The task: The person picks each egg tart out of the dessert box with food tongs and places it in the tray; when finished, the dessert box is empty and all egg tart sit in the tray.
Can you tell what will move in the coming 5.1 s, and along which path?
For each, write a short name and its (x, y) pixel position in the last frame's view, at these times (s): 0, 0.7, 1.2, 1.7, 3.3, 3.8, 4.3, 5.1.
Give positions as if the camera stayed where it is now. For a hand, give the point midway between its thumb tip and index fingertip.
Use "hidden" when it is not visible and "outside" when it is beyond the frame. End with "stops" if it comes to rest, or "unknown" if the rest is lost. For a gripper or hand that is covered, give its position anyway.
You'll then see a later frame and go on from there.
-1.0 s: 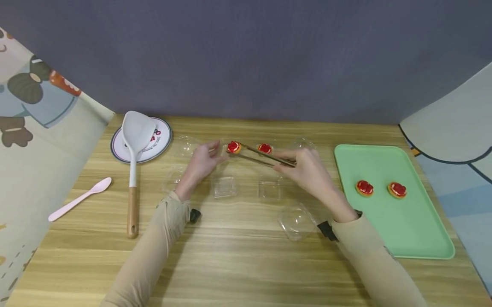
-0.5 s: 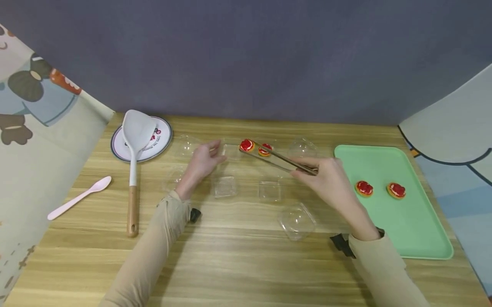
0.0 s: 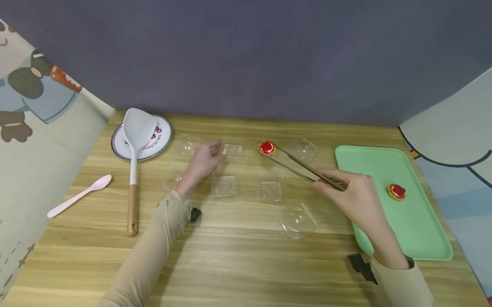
metal food tongs: (306, 170) (338, 190) (356, 209) (376, 228) (406, 268) (409, 264) (397, 241) (333, 185)
red-topped egg tart: (267, 148) (300, 160) (318, 172) (341, 186) (375, 219) stops
right hand: (318, 178) (353, 204) (369, 221) (395, 243) (432, 290) (437, 284) (421, 257) (350, 201)

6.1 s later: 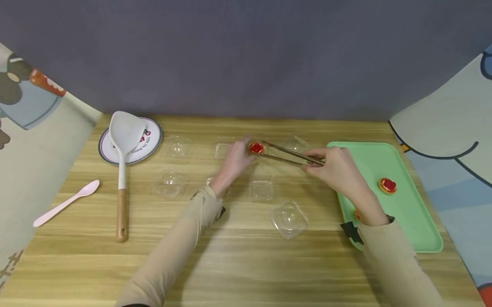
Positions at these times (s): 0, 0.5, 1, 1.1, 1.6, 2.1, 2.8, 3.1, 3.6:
metal food tongs: (292, 156) (286, 157) (287, 156) (287, 156) (287, 157) (290, 158) (295, 157) (302, 157) (318, 166)
red-topped egg tart: (257, 148) (258, 151) (258, 150) (259, 149) (259, 150) (260, 150) (263, 147) (267, 145) (281, 150)
right hand: (305, 162) (300, 162) (301, 162) (301, 162) (302, 163) (303, 164) (308, 162) (315, 164) (332, 175)

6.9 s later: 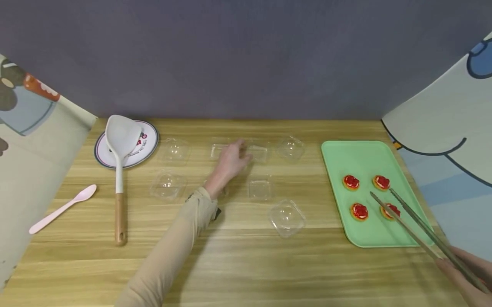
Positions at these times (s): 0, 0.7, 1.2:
metal food tongs: hidden (331, 212) (309, 212)

